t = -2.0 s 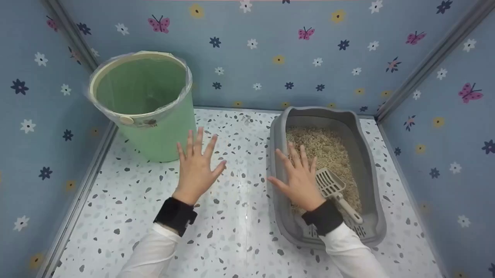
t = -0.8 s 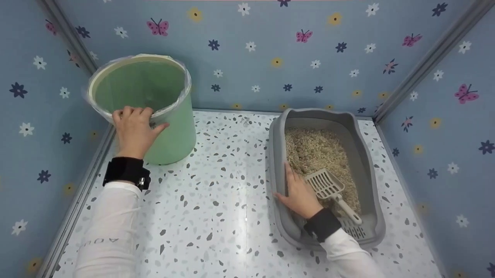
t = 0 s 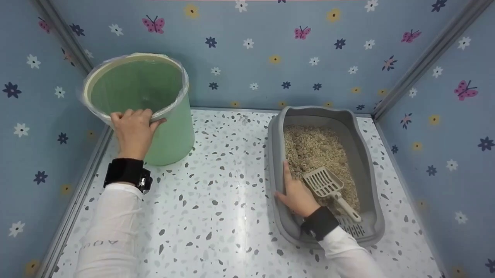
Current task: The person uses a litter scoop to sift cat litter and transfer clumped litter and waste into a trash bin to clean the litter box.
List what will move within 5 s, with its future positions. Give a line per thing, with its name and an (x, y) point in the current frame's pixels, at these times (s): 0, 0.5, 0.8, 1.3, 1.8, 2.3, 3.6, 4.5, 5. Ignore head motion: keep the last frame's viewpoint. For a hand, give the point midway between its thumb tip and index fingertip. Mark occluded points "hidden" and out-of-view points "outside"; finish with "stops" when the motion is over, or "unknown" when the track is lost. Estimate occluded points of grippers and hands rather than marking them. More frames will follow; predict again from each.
green trash bin with plastic liner: (143, 108) (146, 112) (149, 115) (154, 119) (161, 124) (170, 128) (194, 141) (208, 155) (211, 155)
left hand: (153, 118) (156, 123) (160, 127) (168, 133) (177, 139) (188, 145) (208, 168) (224, 187) (227, 191)
right hand: (275, 173) (276, 176) (276, 177) (276, 176) (276, 176) (276, 176) (276, 177) (283, 172) (328, 170)

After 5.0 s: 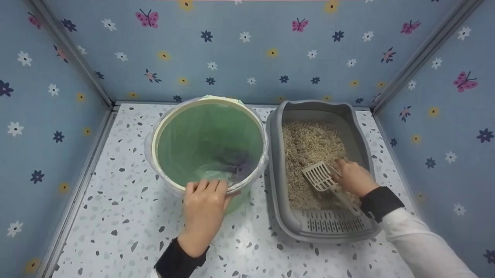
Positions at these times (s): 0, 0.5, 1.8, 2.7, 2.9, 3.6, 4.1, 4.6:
beige slotted litter scoop: (327, 183) hidden (335, 174) (353, 184) (354, 182) (352, 179) (333, 178) (327, 175)
left hand: (225, 187) (223, 187) (153, 141) (153, 142) unknown

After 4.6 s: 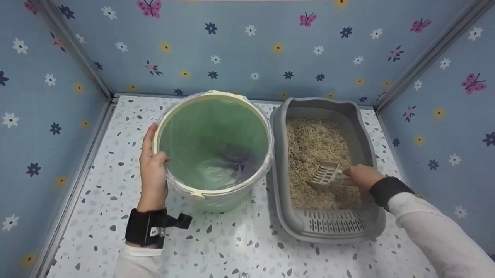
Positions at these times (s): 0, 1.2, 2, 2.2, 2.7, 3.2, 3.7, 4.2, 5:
beige slotted litter scoop: (330, 175) (308, 161) (307, 164) (308, 165) (312, 155) (322, 147) (327, 142) (332, 138) (333, 141)
right hand: (339, 177) (315, 168) (311, 171) (313, 173) (319, 169) (326, 166) (328, 161) (332, 158) (329, 162)

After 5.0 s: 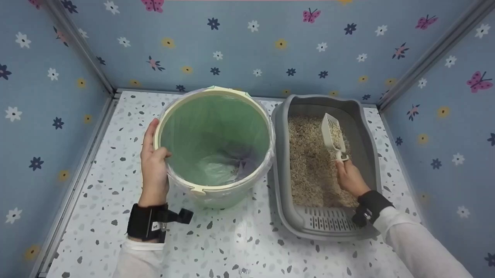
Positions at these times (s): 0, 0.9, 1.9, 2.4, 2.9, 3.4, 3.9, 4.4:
beige slotted litter scoop: (335, 138) (326, 144) (322, 145) (321, 143) (324, 142) (326, 141) (325, 146) (329, 132)
right hand: (331, 160) (339, 160) (328, 162) (327, 162) (335, 158) (338, 155) (335, 162) (341, 148)

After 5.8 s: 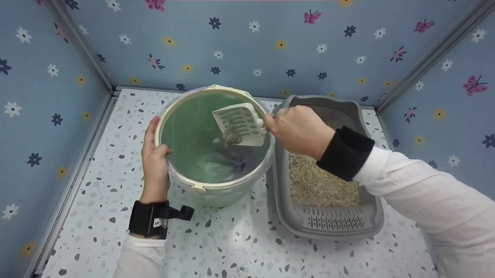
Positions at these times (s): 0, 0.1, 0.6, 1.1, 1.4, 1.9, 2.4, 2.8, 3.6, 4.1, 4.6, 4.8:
beige slotted litter scoop: (243, 124) (241, 124) (242, 120) (288, 117) (319, 126) (326, 175) (318, 179) (312, 182) (302, 164) (300, 163) (299, 158) (301, 152)
right hand: (272, 122) (268, 121) (275, 117) (319, 130) (341, 146) (341, 180) unknown

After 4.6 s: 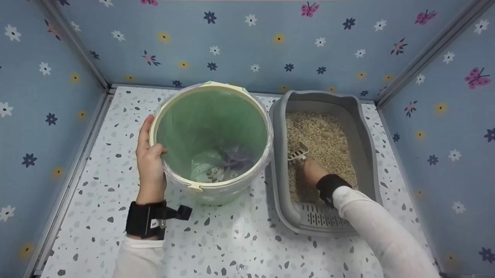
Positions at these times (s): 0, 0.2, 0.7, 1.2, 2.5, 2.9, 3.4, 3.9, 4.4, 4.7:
beige slotted litter scoop: (298, 154) (300, 148) (313, 128) (326, 127) (341, 118) (338, 125) (334, 127) (331, 131) (324, 134) (323, 133)
right hand: (301, 162) (301, 160) (315, 145) (326, 147) (339, 140) (339, 144) (340, 146) (336, 149) (327, 153) (327, 153)

